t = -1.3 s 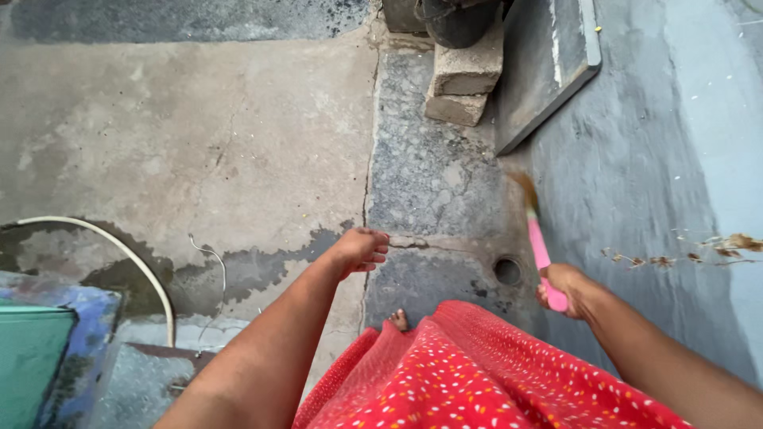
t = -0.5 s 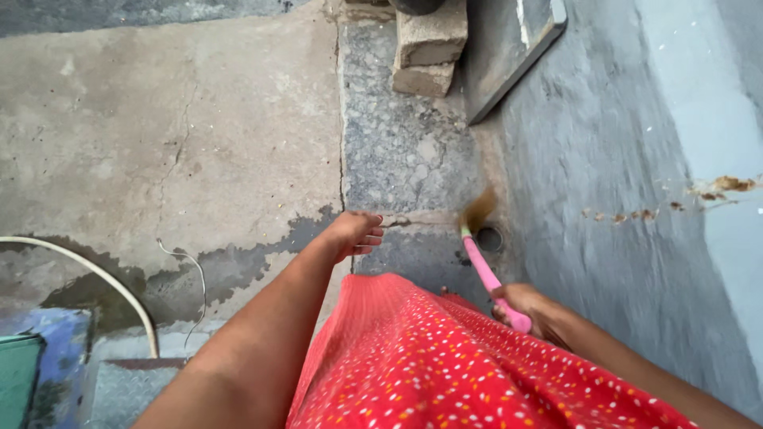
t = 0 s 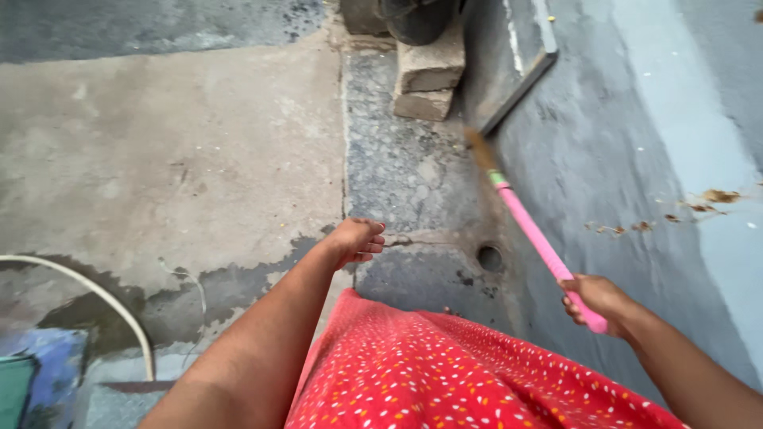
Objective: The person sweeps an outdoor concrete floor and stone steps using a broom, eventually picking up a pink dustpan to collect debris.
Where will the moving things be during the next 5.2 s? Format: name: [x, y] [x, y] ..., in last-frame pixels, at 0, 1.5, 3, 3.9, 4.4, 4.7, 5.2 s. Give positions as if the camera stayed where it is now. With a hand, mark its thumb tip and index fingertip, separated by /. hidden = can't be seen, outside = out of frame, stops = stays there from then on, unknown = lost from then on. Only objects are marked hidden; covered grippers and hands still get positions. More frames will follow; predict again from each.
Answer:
grass broom with pink handle: [528, 226] [447, 155] [385, 201] [368, 222] [395, 182] [372, 172] [375, 208]
left hand: [381, 228]/[384, 228] [389, 196]/[388, 198] [311, 252]/[315, 252] [302, 270]/[305, 269] [312, 284]/[316, 282] [340, 272]/[342, 272] [342, 282]/[342, 284]
right hand: [566, 280]/[563, 287] [483, 164]/[487, 171] [408, 220]/[411, 228] [446, 221]/[458, 216] [441, 140]/[447, 128] [439, 151]/[452, 145] [417, 180]/[421, 174]

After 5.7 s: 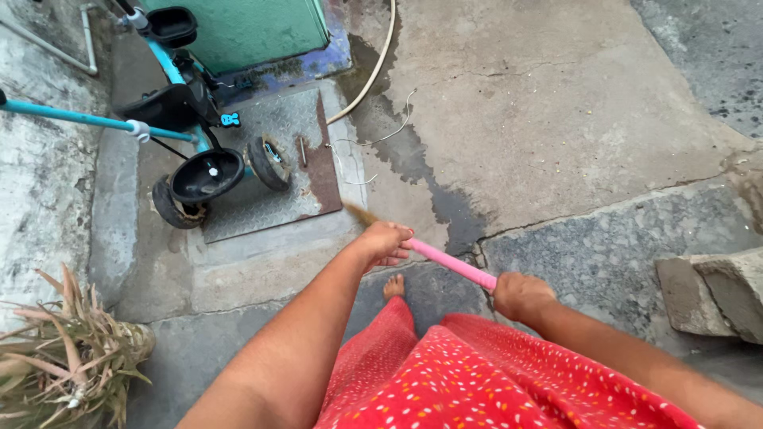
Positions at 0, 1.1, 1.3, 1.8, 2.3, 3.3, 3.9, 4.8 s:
grass broom with pink handle: [435, 255] [470, 191] [424, 168] [458, 155] [402, 129] [424, 34] [478, 53] [498, 116]
left hand: [411, 233]/[413, 235] [336, 175]/[341, 179] [335, 170]/[340, 173] [326, 157]/[330, 162] [359, 121]/[362, 125] [342, 56]/[343, 65] [335, 57]/[338, 64] [380, 45]/[381, 53]
right hand: [494, 292]/[508, 290] [482, 234]/[493, 247] [449, 223]/[465, 231] [453, 190]/[463, 198] [451, 161]/[457, 167] [430, 69]/[439, 82] [478, 88]/[488, 94] [548, 158]/[566, 155]

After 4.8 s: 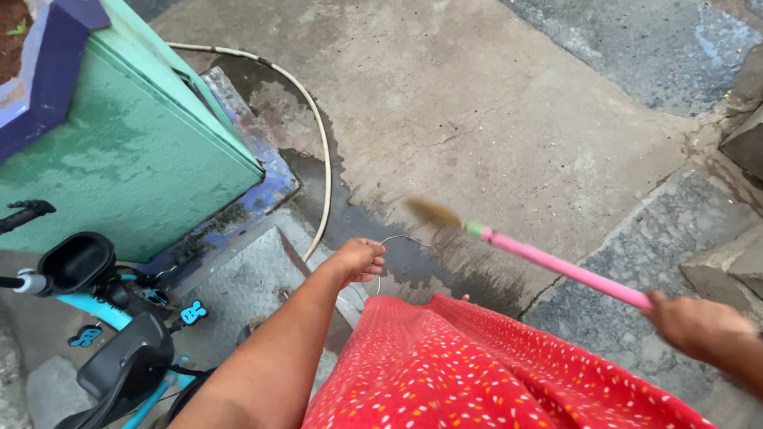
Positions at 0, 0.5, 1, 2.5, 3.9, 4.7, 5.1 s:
grass broom with pink handle: [542, 259] [586, 224] [593, 250] [518, 266] [705, 259] outside outside
left hand: [384, 249]/[385, 250] [420, 233]/[421, 234] [455, 201]/[454, 204] [450, 169]/[451, 174] [633, 173]/[623, 181] [686, 114]/[675, 125] [660, 117]/[649, 127]
right hand: [649, 318]/[660, 299] [658, 292]/[675, 296] [646, 319]/[667, 328] [501, 322]/[500, 318] [703, 342]/[707, 330] [735, 292]/[726, 289] outside

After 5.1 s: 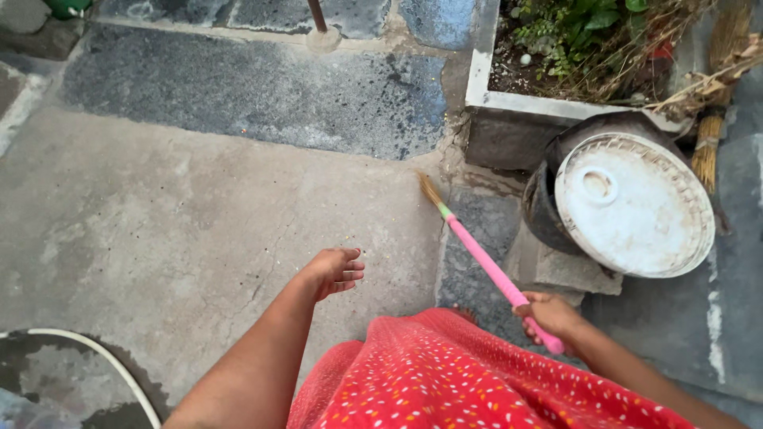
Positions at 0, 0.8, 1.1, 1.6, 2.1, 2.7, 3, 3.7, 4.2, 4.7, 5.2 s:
grass broom with pink handle: [485, 261] [480, 226] [478, 215] [502, 226] [473, 235] [454, 273] [461, 281] [456, 268] [487, 169] [498, 241] [458, 256]
left hand: [358, 251]/[361, 253] [369, 282]/[370, 283] [361, 284]/[363, 285] [362, 284]/[364, 286] [362, 289]/[365, 289] [342, 312]/[347, 312] [336, 321]/[340, 321] [334, 334]/[339, 329] [395, 313]/[394, 311] [401, 330]/[400, 328] [407, 347]/[407, 344]
right hand: [516, 309]/[513, 303] [486, 247]/[489, 249] [510, 260]/[507, 254] [511, 255]/[511, 260] [507, 261]/[506, 265] [500, 314]/[494, 310] [479, 300]/[480, 304] [534, 232]/[534, 220] [536, 159]/[550, 146] [536, 214]/[529, 201] [534, 237]/[536, 228]

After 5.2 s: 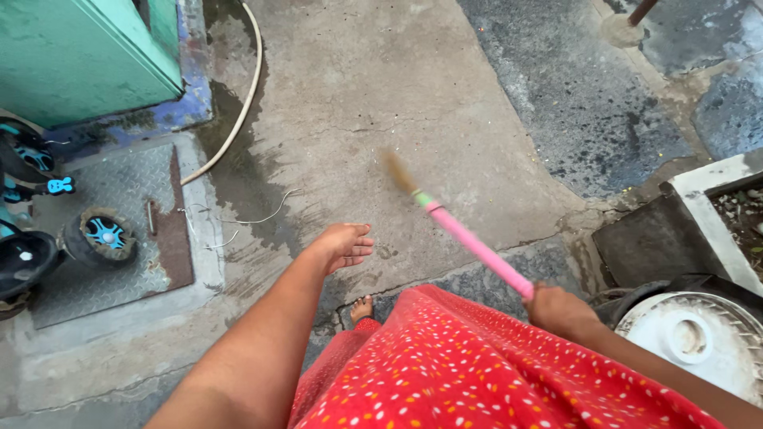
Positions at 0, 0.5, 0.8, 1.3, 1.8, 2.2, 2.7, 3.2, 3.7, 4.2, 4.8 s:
grass broom with pink handle: [467, 238] [497, 228] [515, 242] [484, 199] [479, 206] [517, 226] [546, 204] [545, 182] [534, 166] [501, 176] [469, 147]
left hand: [367, 228]/[369, 230] [361, 229]/[364, 231] [349, 196]/[353, 200] [316, 163]/[320, 171] [331, 154]/[335, 161] [343, 135]/[348, 143] [382, 136]/[382, 144] [385, 143]/[385, 150] [378, 150]/[378, 157] [365, 153]/[366, 161] [367, 156]/[368, 163]
right hand: [527, 297]/[540, 300] [534, 264]/[547, 264] [500, 279]/[496, 282] [481, 212]/[481, 219] [479, 220]/[478, 226] [508, 210]/[510, 214] [526, 218]/[526, 223] [551, 185]/[550, 193] [538, 174]/[537, 180] [494, 167]/[494, 171] [514, 196]/[528, 203]

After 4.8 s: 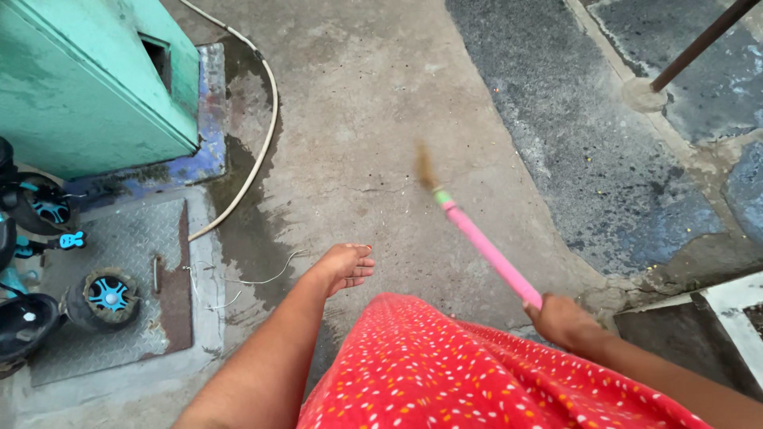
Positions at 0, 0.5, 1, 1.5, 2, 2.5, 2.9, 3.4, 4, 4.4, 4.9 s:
grass broom with pink handle: [479, 241] [538, 279] [485, 289] [516, 254] [458, 288] [480, 217] [404, 268] [475, 232] [434, 269] [450, 204] [413, 246]
left hand: [369, 250]/[370, 253] [362, 259]/[363, 261] [368, 260]/[369, 261] [373, 258]/[374, 261] [351, 271]/[352, 271] [340, 272]/[342, 273] [331, 244]/[334, 246] [300, 247]/[306, 248] [323, 233]/[326, 235] [311, 244]/[314, 246] [328, 225]/[332, 227]
right hand: [527, 304]/[544, 310] [604, 304]/[612, 303] [561, 351]/[571, 344] [566, 288]/[573, 288] [500, 294]/[509, 285] [496, 272]/[512, 279] [447, 273]/[453, 267] [489, 265]/[497, 272] [477, 275]/[482, 276] [474, 246]/[482, 253] [456, 250]/[460, 251]

